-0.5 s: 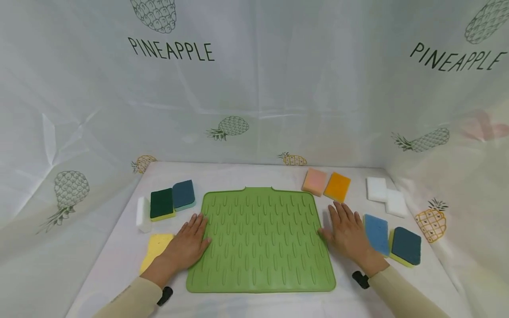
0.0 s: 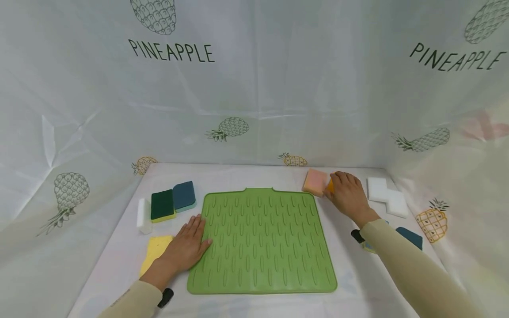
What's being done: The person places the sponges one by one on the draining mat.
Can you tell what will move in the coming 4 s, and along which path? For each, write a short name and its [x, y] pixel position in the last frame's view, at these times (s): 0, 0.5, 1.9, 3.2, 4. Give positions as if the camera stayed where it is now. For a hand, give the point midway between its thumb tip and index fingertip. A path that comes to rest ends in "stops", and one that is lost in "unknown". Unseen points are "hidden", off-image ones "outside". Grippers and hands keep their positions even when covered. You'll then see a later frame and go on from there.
pink sponge: [315, 182] [312, 181] [307, 179] [248, 197] [216, 204]
right hand: [332, 186] [322, 181] [315, 183] [253, 199] [219, 205]

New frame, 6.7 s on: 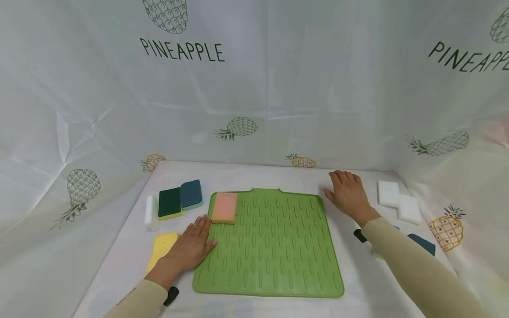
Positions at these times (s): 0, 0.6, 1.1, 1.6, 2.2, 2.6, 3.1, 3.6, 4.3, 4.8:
orange sponge: [346, 190] [345, 189] [347, 189] [347, 188] [330, 188] [315, 189] [288, 194] [262, 202] [248, 207] [247, 208]
right hand: [332, 184] [356, 192] [355, 191] [356, 192] [338, 190] [321, 192] [294, 196] [266, 203] [251, 208] [249, 208]

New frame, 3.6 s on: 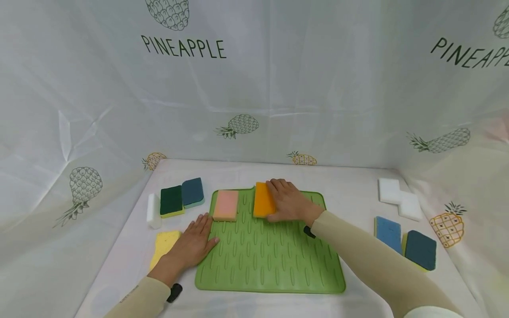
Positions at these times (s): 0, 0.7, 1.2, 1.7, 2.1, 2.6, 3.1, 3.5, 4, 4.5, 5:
orange sponge: [264, 200] [250, 205] stops
right hand: [268, 201] [252, 206] [250, 206] [250, 206] [250, 205] [253, 201] [290, 191] [338, 184] [394, 192] [401, 194] [401, 190]

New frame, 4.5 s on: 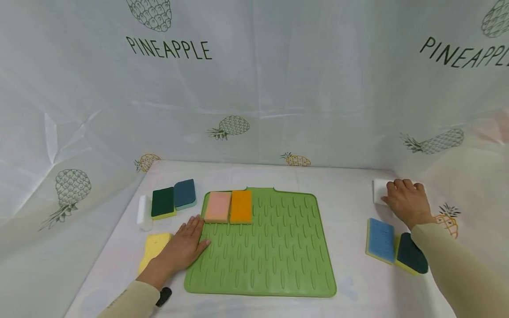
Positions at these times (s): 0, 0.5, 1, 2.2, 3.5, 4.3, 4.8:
white sponge: [381, 191] [382, 190] [382, 190] [329, 184] [266, 204] [262, 208] [262, 207]
right hand: [395, 196] [394, 192] [393, 196] [338, 188] [270, 204] [264, 208] [264, 208]

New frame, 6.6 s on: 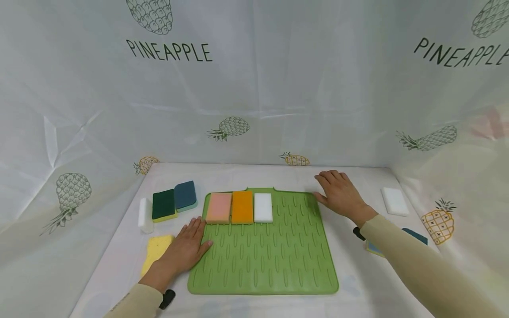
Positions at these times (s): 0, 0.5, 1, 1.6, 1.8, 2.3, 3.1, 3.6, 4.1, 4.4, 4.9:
white sponge: [394, 201] [394, 201] [394, 201] [396, 201] [397, 201] [395, 199] [351, 188] [329, 190] [306, 198] [293, 200] [284, 206]
right hand: [320, 187] [372, 191] [409, 204] [407, 200] [408, 202] [406, 203] [361, 193] [336, 193] [311, 199] [298, 202] [287, 207]

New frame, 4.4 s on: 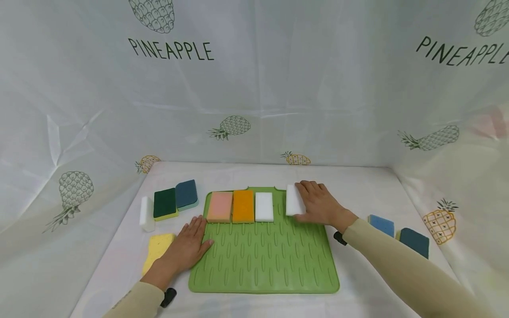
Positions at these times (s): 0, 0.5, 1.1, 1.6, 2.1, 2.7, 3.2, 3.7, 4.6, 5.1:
white sponge: [294, 200] [285, 205] stops
light blue and yellow sponge: [382, 227] [382, 227] [382, 227] [382, 227] [382, 227] [382, 227] [382, 227] [382, 227] [393, 239] [391, 240]
right hand: [299, 202] [288, 206] [285, 207] [284, 207] [285, 207] [286, 203] [315, 198] [368, 214] [389, 235] [391, 237]

